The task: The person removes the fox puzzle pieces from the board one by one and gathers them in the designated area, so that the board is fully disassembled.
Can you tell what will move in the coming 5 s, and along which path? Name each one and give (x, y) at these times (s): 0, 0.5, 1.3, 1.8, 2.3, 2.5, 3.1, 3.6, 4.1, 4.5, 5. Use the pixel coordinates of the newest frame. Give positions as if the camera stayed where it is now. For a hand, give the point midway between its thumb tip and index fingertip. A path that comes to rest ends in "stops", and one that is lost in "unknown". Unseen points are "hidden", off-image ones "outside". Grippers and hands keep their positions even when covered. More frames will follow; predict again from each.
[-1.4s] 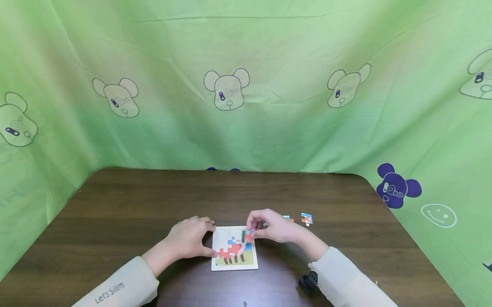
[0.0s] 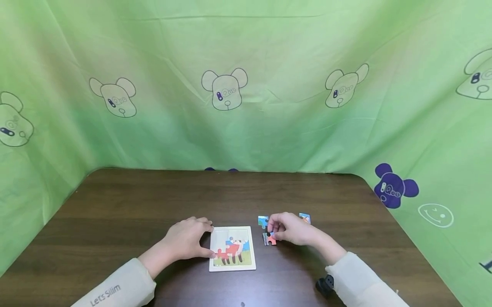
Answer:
red and blue fox body puzzle piece: (232, 246) (232, 246) (232, 246) (232, 246) (232, 247) (232, 247) (232, 246) (232, 245) (237, 245) (242, 244) (253, 243)
right hand: (285, 234) (285, 232) (252, 237) (247, 241) (248, 241) (247, 240) (246, 239) (247, 238) (251, 237) (258, 236) (268, 234)

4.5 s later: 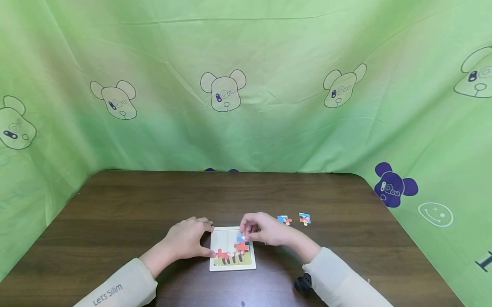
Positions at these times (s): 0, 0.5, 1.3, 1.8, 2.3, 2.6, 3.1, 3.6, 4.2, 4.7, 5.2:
red and blue fox body puzzle piece: (241, 244) (252, 243) (275, 239) (288, 239) stops
right hand: (257, 236) (267, 234) (291, 230) (301, 229) (302, 229) (303, 229) (293, 227) (269, 231) (256, 240) (256, 246) (255, 245)

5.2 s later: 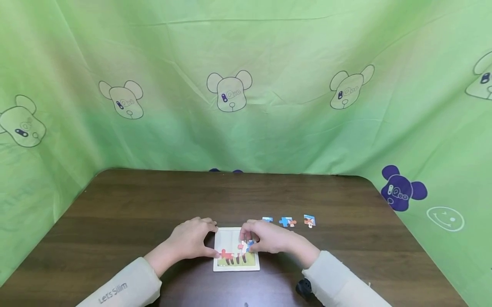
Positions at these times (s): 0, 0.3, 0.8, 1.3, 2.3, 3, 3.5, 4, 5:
white, red and blue fox chest puzzle piece: (246, 246) (246, 246) (246, 246) (251, 243) (279, 237) (302, 234) (316, 236) (317, 241) (320, 242)
right hand: (259, 246) (259, 243) (259, 242) (264, 238) (291, 233) (314, 230) (326, 232) (326, 237) (331, 235)

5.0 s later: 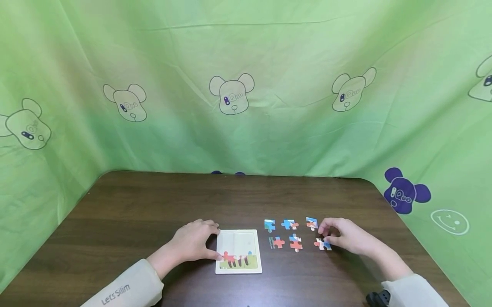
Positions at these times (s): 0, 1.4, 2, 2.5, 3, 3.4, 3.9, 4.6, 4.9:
grass corner puzzle piece with red tab: (226, 261) (226, 261) (225, 261) (225, 261) (225, 261) (226, 262) (237, 259) (262, 252) (271, 254)
right hand: (334, 238) (250, 248) (244, 256) (242, 255) (242, 255) (244, 255) (253, 251) (277, 247) (286, 248)

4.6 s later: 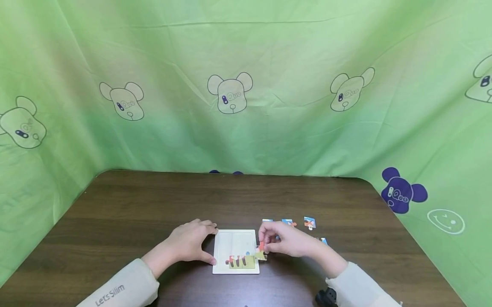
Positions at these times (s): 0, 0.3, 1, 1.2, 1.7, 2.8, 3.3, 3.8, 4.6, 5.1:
grass corner puzzle piece with red tab: (261, 252) (269, 254) (279, 263) (279, 264) stops
grass puzzle piece with dark fox legs: (235, 263) (235, 263) (235, 263) (235, 263) (235, 263) (235, 262) (235, 262) (236, 263) (246, 264) (258, 263)
right hand: (276, 247) (284, 248) (292, 256) (293, 255) (283, 248) (255, 261) (254, 258) (253, 259) (264, 259) (276, 258)

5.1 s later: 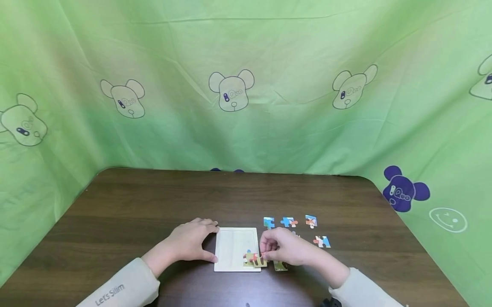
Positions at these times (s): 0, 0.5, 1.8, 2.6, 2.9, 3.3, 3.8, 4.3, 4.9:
grass puzzle piece with dark fox legs: (259, 261) (283, 260) (303, 263) stops
right hand: (277, 256) (301, 255) (317, 252) (276, 248) (264, 251) (260, 256) stops

